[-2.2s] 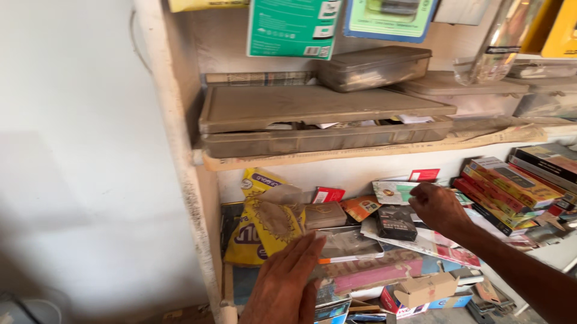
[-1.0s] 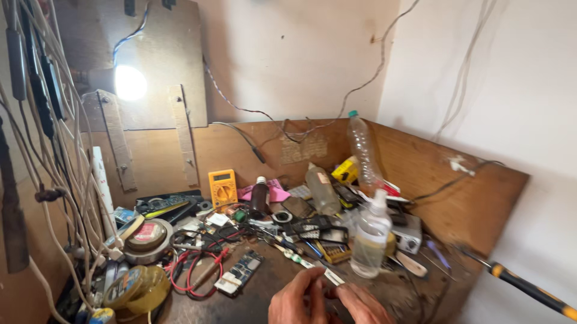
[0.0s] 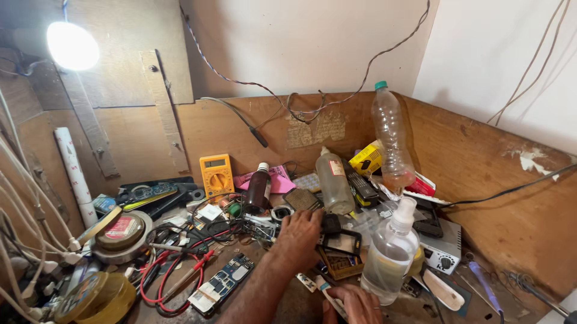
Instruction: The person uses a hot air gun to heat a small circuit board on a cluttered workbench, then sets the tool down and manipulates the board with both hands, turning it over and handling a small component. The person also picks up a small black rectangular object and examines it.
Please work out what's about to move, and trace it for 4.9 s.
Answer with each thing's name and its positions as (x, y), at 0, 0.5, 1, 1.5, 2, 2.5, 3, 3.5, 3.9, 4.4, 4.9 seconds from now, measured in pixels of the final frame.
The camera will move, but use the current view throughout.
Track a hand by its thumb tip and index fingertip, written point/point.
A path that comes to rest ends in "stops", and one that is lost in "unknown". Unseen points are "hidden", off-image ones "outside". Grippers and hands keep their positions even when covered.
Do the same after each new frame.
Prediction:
small black rectangular phone screen: hidden (331, 228) (331, 228) (331, 228) (331, 228) (318, 219) (306, 210) (259, 230) (268, 229) (258, 247) (248, 265)
small clear plastic parts bag: hidden (337, 236) (337, 236) (337, 236) (337, 236) (347, 237) (309, 239) (263, 278) (253, 260) (252, 254) (273, 206)
black phone housing frames: (335, 236) (298, 234) (305, 236) (252, 214) (191, 227) stops
left hand: (310, 248)/(320, 210) (272, 247)/(280, 213) (296, 253)/(302, 222) (248, 228)/(247, 200) (258, 219)/(259, 205) (332, 232)/(320, 221) (301, 206)/(295, 211) (270, 240)/(258, 215) (223, 229)/(250, 233) (213, 235)/(257, 227) (231, 245)/(252, 242)
right hand: (330, 303)/(334, 292) (326, 304)/(332, 295) (329, 299)/(336, 292) (326, 299)/(336, 286) (332, 302)/(339, 295) (331, 307)/(334, 298) (329, 299)/(332, 291) (271, 231)/(276, 220) (274, 217)/(277, 223) (256, 210)/(266, 210) (294, 174)/(300, 181)

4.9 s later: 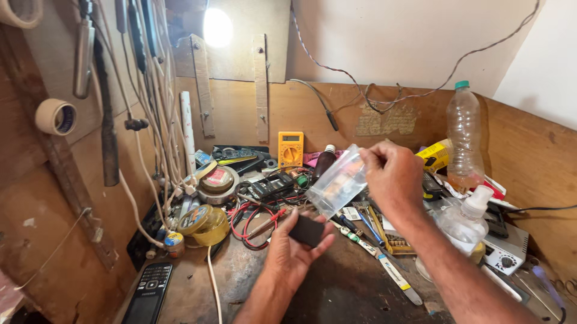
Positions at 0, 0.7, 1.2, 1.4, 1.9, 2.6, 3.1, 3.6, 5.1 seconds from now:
small phone circuit board: hidden hidden (299, 229) (298, 228) (281, 201) (284, 221) (288, 224) (294, 225) (306, 221)
small black rectangular phone screen: (307, 230) (311, 225) (321, 224) (326, 223) (330, 223) (331, 226) (330, 224) (309, 221) (307, 213)
small clear plastic parts bag: (339, 183) (367, 214) stops
left hand: (293, 211)/(309, 213) (307, 234)/(305, 218) (301, 245)/(288, 215) (297, 243)/(285, 211) (270, 203)/(276, 205) (266, 208)/(287, 204) (275, 210)/(290, 208) (292, 214)/(299, 208) (304, 228)/(303, 202)
right hand: (362, 158)/(366, 165) (316, 225)/(316, 224) (326, 227)/(327, 218) (329, 227)/(331, 218) (335, 225)/(334, 219) (337, 225)/(335, 216) (333, 225)/(332, 214) (315, 228)/(313, 218) (308, 238)/(316, 214)

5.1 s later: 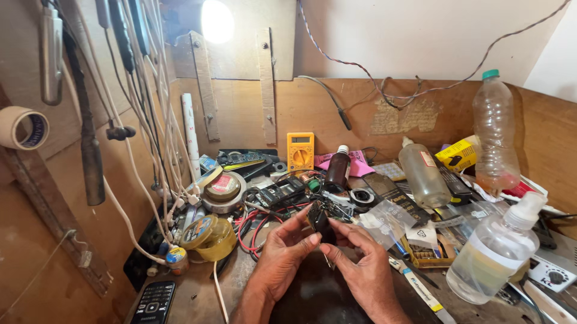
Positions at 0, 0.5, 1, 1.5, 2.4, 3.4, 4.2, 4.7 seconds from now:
small phone circuit board: (320, 232) (317, 232) (315, 230) (310, 221) (301, 219) stops
small black rectangular phone screen: (320, 221) (319, 225) (321, 228) (315, 219) (305, 216) stops
left hand: (318, 236)/(316, 208) (315, 236)/(315, 209) (321, 241)/(318, 210) (313, 233)/(309, 203) (306, 230)/(301, 200) stops
right hand: (322, 248)/(330, 221) (320, 251)/(328, 223) (323, 252)/(326, 223) (319, 219)/(314, 210) (309, 222)/(308, 206) (311, 223)/(307, 208) (311, 216)/(307, 204) (311, 216)/(308, 204)

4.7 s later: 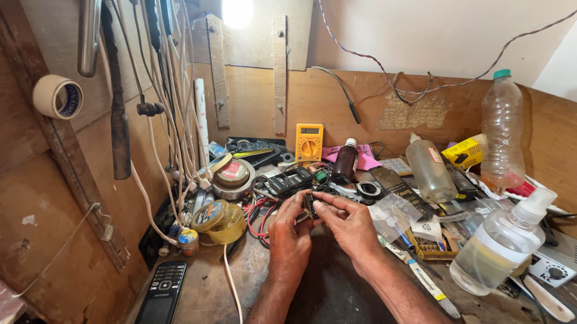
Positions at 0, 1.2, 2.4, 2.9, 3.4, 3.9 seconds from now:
small phone circuit board: (308, 207) (330, 196) (324, 205) stops
small black rectangular phone screen: (313, 205) (337, 196) (309, 207) stops
left hand: (308, 220)/(308, 189) (325, 212)/(328, 174) (322, 195)/(327, 192) (325, 193)/(325, 190) stops
right hand: (317, 207)/(314, 195) (345, 192)/(337, 195) (348, 201)/(336, 203) stops

